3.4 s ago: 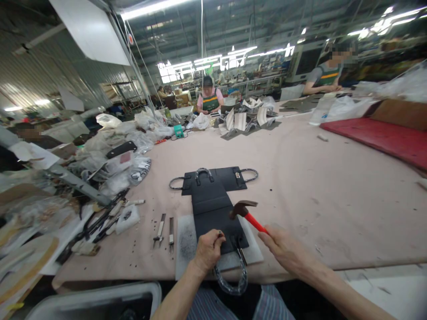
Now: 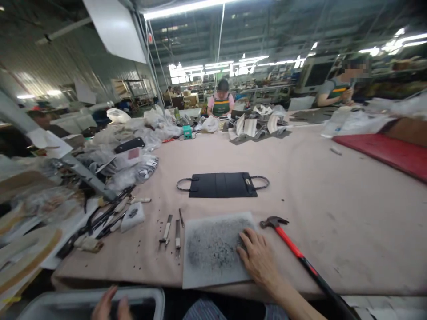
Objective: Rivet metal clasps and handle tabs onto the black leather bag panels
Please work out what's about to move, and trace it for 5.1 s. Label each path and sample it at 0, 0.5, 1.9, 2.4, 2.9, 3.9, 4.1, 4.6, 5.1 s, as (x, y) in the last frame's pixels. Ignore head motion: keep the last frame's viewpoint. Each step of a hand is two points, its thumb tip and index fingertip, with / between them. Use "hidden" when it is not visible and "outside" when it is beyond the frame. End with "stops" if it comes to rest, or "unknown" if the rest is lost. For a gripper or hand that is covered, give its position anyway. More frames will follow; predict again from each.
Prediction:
black leather bag panel with handles: (222, 185) (220, 185) (205, 225) (215, 222) (219, 219) stops
metal punch with cross guide: (167, 230) (167, 230) (167, 230) (167, 230) (167, 230) (176, 240) (187, 244) (189, 245) (192, 244)
left hand: (147, 256)/(147, 249) (188, 194)/(191, 189) unknown
right hand: (242, 247)/(238, 236) (245, 249)/(240, 232) (280, 271)/(276, 273) (243, 301)/(233, 301) (245, 299)/(235, 311) (227, 261)/(223, 244) stops

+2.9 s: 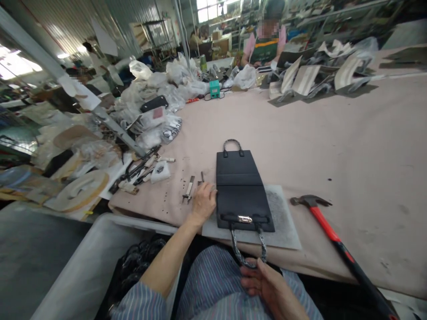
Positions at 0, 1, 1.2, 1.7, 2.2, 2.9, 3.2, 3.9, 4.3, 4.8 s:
metal punch with cross guide: (189, 188) (196, 198) (206, 203) (209, 204) (212, 204) (215, 209) (217, 208) (215, 198) (214, 200) (215, 205)
left hand: (214, 191)/(215, 186) (208, 203)/(205, 198) (218, 209)/(217, 204) (219, 210)/(219, 206) (222, 211)/(223, 208) (224, 213)/(225, 211) (226, 213)/(227, 212) (223, 207)/(224, 205) (223, 208)/(224, 207) (225, 212)/(225, 210)
right hand: (259, 258)/(246, 263) (245, 225)/(243, 210) (247, 224)/(244, 211) (247, 224)/(245, 212) (247, 225)/(245, 212) (248, 225)/(245, 212) (248, 226)/(244, 213) (232, 233)/(225, 222) (234, 234)/(225, 223) (233, 237)/(226, 226)

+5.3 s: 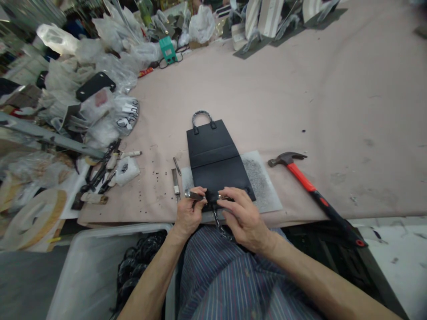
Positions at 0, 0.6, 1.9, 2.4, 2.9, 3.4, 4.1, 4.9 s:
claw hammer with red and black handle: (313, 191) (307, 196) (308, 184) (307, 188) stops
metal punch with cross guide: (195, 196) (197, 196) (201, 194) (198, 195) (172, 193) (209, 188) (219, 182) (226, 179)
left hand: (203, 198)/(205, 197) (203, 200)/(206, 197) (204, 200)/(207, 196) (204, 199)/(206, 196) (187, 194)/(189, 193) (220, 190)/(221, 187) (233, 187)/(235, 184) (240, 185)/(241, 182)
right hand: (227, 211)/(216, 204) (295, 193)/(300, 193) (288, 173)/(293, 186) (239, 200)/(232, 187) (237, 200)/(231, 187) (259, 201)/(250, 199) (257, 203)/(245, 196) (259, 204)/(246, 197)

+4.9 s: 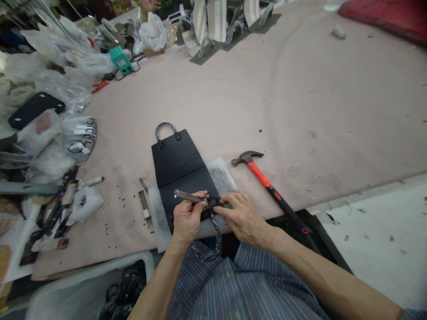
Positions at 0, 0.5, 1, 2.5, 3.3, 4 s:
claw hammer with red and black handle: (270, 188) (270, 188) (270, 188) outside (264, 189) (264, 189)
metal punch with cross guide: (189, 197) (196, 203) (197, 202) (207, 196) (206, 198) (121, 207)
left hand: (204, 201)/(206, 197) (207, 203)/(209, 200) (209, 203)/(210, 200) (210, 204)/(214, 200) (210, 206)/(215, 202) (127, 215)/(125, 219)
right hand: (226, 216)/(213, 211) (227, 217)/(214, 211) (227, 217)/(215, 212) (374, 254)/(325, 239) (219, 210)/(213, 193) (214, 208)/(206, 200)

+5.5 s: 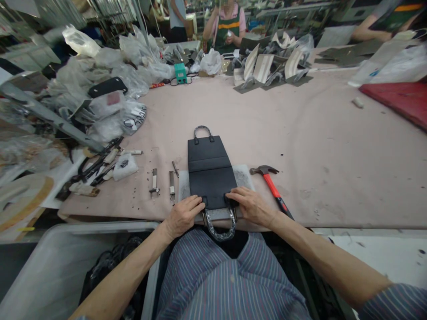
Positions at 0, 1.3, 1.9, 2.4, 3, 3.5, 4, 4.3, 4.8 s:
claw hammer with red and black handle: (278, 197) (278, 197) (278, 197) (278, 197) (278, 197) (278, 197) (276, 202) (288, 188) (272, 206)
flat metal punch with taped band: (171, 185) (171, 185) (197, 185) (197, 190) (200, 194) (207, 192) (210, 192) (211, 192) (212, 195)
left hand: (193, 210)/(206, 207) (175, 188)/(170, 191) (207, 188)/(204, 187) (207, 192)/(205, 190) (209, 197)/(209, 194) (213, 196)/(215, 194) stops
right hand: (240, 201)/(226, 198) (233, 191)/(228, 193) (234, 190)/(229, 192) (234, 190)/(229, 192) (233, 190)/(229, 192) (238, 190)/(232, 189) (268, 202)/(272, 201) (275, 182)/(271, 191) (274, 201)/(277, 211)

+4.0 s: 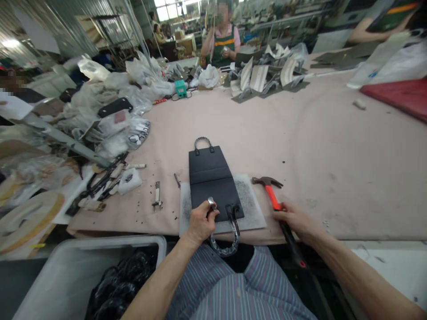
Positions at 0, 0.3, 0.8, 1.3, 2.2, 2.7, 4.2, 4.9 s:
claw hammer with red and black handle: (280, 214) (286, 204) (269, 224) (286, 209) (280, 208) stops
flat metal punch with taped band: (211, 205) (212, 205) (213, 209) (211, 206) (198, 200) (207, 206) (216, 201) (215, 202)
left hand: (215, 211)/(217, 208) (215, 211)/(217, 209) (215, 211)/(217, 210) (216, 211)/(216, 205) (208, 205)/(208, 202) (216, 210)/(217, 206) (221, 208)/(223, 205) (220, 209)/(222, 207)
right hand: (273, 214)/(276, 213) (272, 197)/(270, 206) (269, 219)/(274, 229) (276, 202)/(274, 205) (226, 218)/(224, 202) (227, 217)/(224, 202) (227, 218)/(226, 202) (275, 211)/(276, 206)

